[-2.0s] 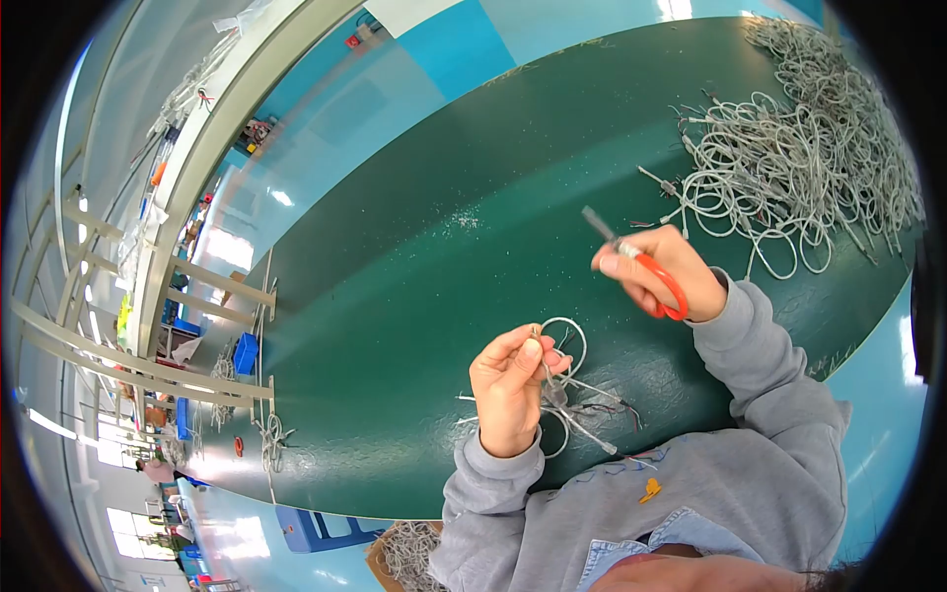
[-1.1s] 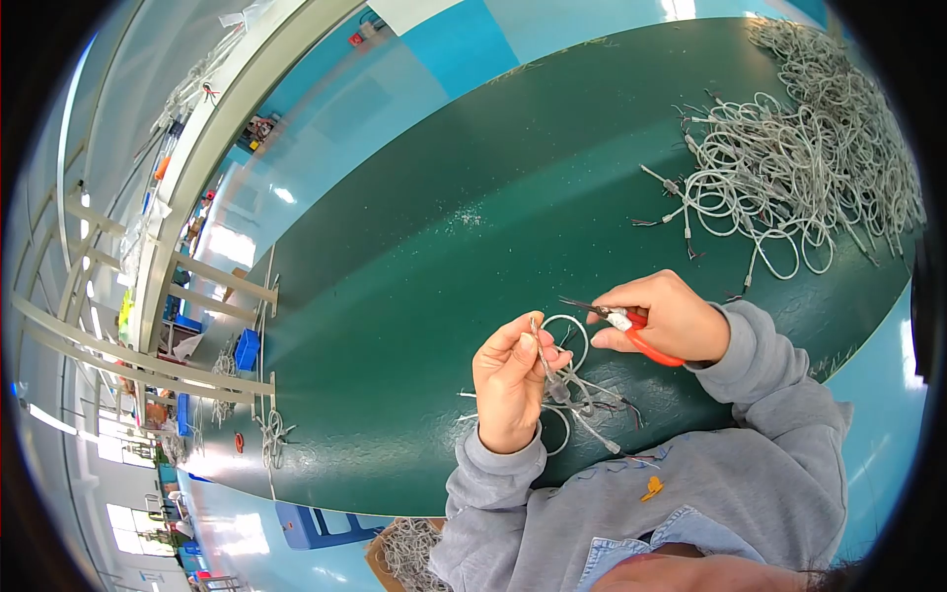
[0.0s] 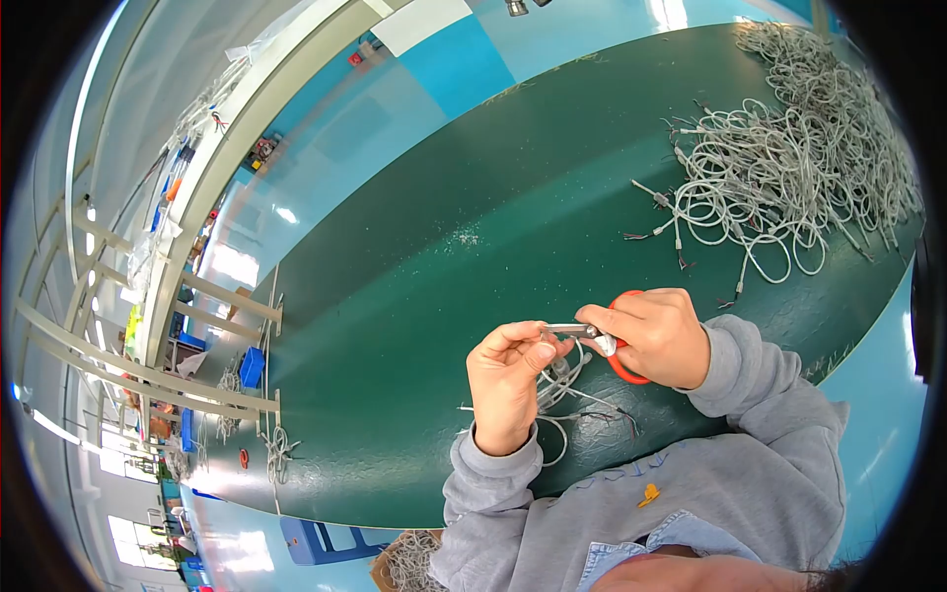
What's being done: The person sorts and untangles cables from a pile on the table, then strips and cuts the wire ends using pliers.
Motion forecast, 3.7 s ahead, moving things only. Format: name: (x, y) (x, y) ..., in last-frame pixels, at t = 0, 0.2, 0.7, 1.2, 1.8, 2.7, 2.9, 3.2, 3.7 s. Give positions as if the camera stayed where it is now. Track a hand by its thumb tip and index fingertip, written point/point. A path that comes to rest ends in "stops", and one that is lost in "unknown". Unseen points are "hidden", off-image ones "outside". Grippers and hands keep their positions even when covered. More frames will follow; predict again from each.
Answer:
gray cable with connector: (556, 370) (554, 372) (545, 372) (555, 373) (553, 379) (541, 389) (542, 388) (542, 379) (542, 379)
right hand: (609, 333)/(593, 319) (606, 335)/(593, 322) (595, 342)/(589, 324) (584, 374)/(574, 358) (592, 349)/(591, 329) (599, 350)/(591, 330) (614, 342)/(599, 318) (600, 346)/(593, 325) (581, 373)/(580, 360)

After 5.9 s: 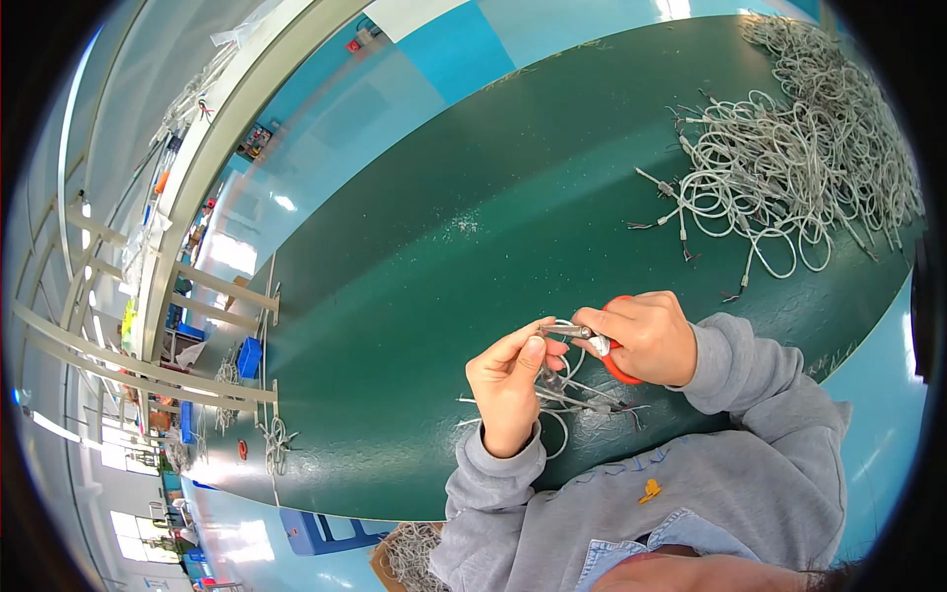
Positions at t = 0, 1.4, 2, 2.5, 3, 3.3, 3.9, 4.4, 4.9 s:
red-handled scissors: (596, 340) (596, 346) (598, 348) (596, 340) (594, 337) (593, 337) (622, 320) (636, 291) (648, 275)
gray cable with connector: hidden (561, 372) (558, 374) (559, 371) (557, 371) (557, 370) (565, 384) (571, 383) (586, 388)
right hand: (599, 334)/(589, 323) (602, 338)/(586, 318) (584, 359)/(579, 341) (604, 331)/(587, 308) (601, 333)/(581, 313) (598, 326)/(587, 313) (600, 339)/(599, 347) (601, 314)/(601, 296) (613, 296)/(620, 271)

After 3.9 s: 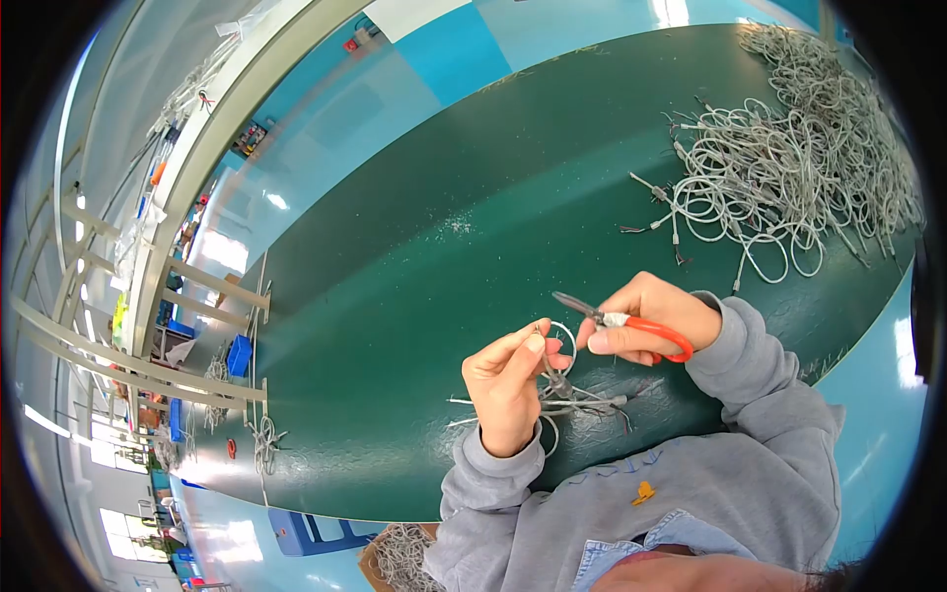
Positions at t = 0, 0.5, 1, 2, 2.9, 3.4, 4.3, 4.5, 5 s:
red-handled scissors: (616, 320) (630, 291) (642, 276) (683, 242) (693, 248) (624, 327) (593, 330) (596, 323) (617, 331)
gray cable with connector: (558, 383) (564, 383) (580, 388) (617, 328) hidden hidden hidden hidden hidden
gray cable with connector: (570, 363) (570, 363) (570, 363) (570, 363) (549, 357) (509, 329) (586, 386) (579, 375) (568, 381)
left hand: (532, 340)/(538, 324) (551, 340)/(539, 305) (585, 351)/(560, 311) (548, 348)/(529, 314) (564, 369)/(573, 362) (440, 325)/(450, 318) (558, 341)/(556, 308) (566, 337)/(565, 309) (558, 336)/(571, 323)
right hand: (594, 338)/(592, 347) (595, 314)/(595, 297) (607, 297)/(614, 272) (648, 264)/(650, 238) (681, 261)/(680, 237) (595, 339)/(598, 317) (575, 361)/(563, 313) (581, 353)/(568, 310) (613, 361)/(595, 333)

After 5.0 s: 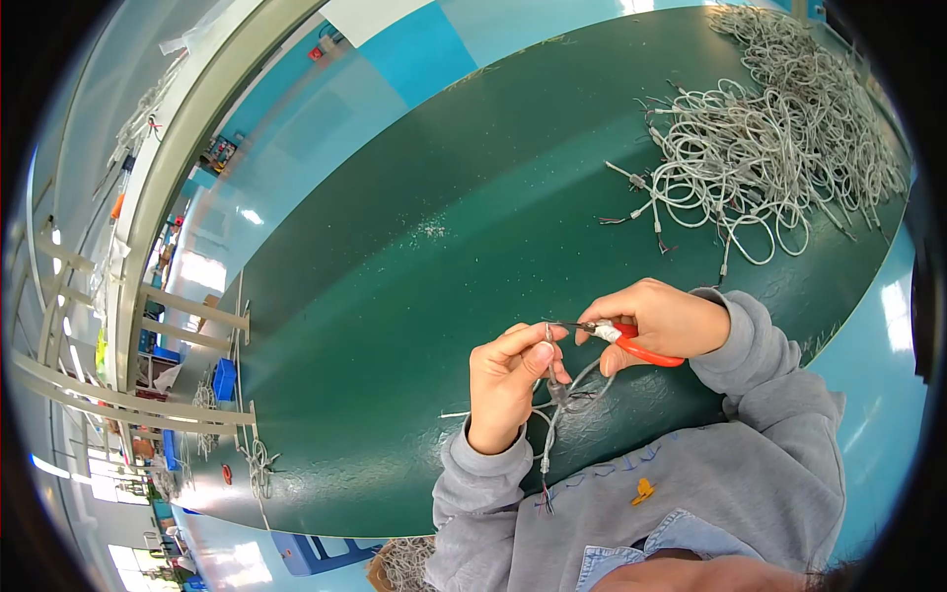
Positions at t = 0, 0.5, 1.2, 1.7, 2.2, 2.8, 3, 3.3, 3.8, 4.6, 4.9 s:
red-handled scissors: (608, 333) (611, 336) (612, 335) (613, 332) (596, 302) (606, 312) (599, 325) (596, 325) (597, 328) stops
gray cable with connector: (561, 394) (556, 399) (556, 399) (555, 398) (525, 377) (536, 380) (540, 381) (538, 378) (538, 376) stops
left hand: (546, 344)/(558, 328) (546, 348)/(559, 333) (548, 348)/(562, 335) (548, 349)/(558, 333) (529, 323)/(524, 295) (540, 335)/(529, 305) (544, 339)/(534, 313) stops
right hand: (606, 364)/(584, 337) (600, 375)/(596, 355) (601, 376)/(600, 357) (602, 373)/(606, 356) (576, 321)/(576, 282) (595, 319)/(593, 297) (583, 332)/(586, 310) (582, 331)/(585, 310) (581, 341)/(585, 316) (585, 349)/(588, 324) (591, 330)/(593, 308)

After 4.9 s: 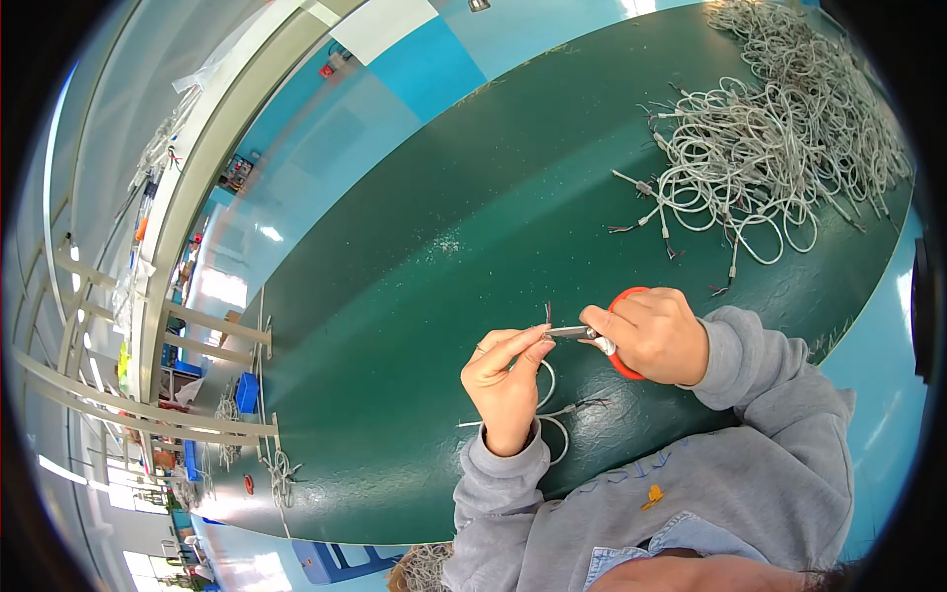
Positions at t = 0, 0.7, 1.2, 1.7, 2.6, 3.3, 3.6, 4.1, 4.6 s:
red-handled scissors: (601, 342) (606, 352) (600, 345) (604, 342) (603, 351) (602, 351) (600, 349) (624, 275) (612, 344)
gray cable with connector: (546, 377) (551, 385) (556, 394) (550, 391) (554, 393) (556, 396) (554, 395) (556, 405) (556, 403)
right hand: (595, 337)/(595, 316) (590, 389)/(585, 379) (601, 338)/(592, 326) (611, 331)/(597, 314) (581, 373)/(587, 358) (591, 352)/(590, 335) (585, 355)/(585, 336) (589, 309)/(595, 296) (599, 371)/(600, 385)

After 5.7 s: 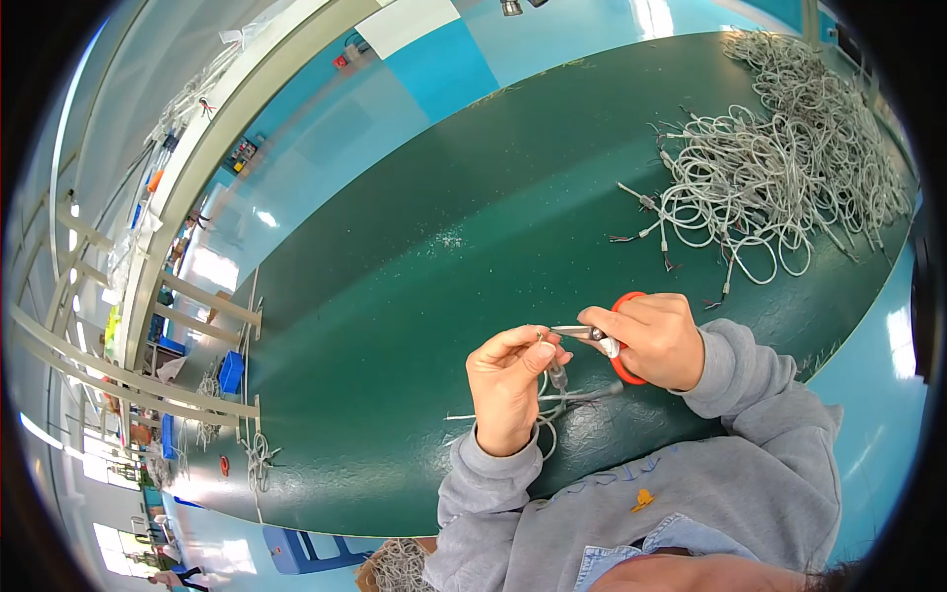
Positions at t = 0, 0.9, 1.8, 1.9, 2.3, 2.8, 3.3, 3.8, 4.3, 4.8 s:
red-handled scissors: (605, 342) (603, 345) (606, 352) (605, 350) (606, 354) (611, 352) (601, 346) (598, 348) (595, 345) (622, 286)
gray cable with connector: (556, 379) (547, 373) (541, 387) (542, 389) (545, 383) (562, 384) (554, 403) stops
right hand: (609, 334)/(596, 320) (592, 346)/(590, 330) (608, 349)/(600, 334) (608, 341)/(603, 327) (589, 369)/(583, 350) (590, 380)/(590, 388) (604, 338)/(593, 324) (600, 348)/(585, 328) (598, 341)/(585, 322) (604, 300)/(602, 296)

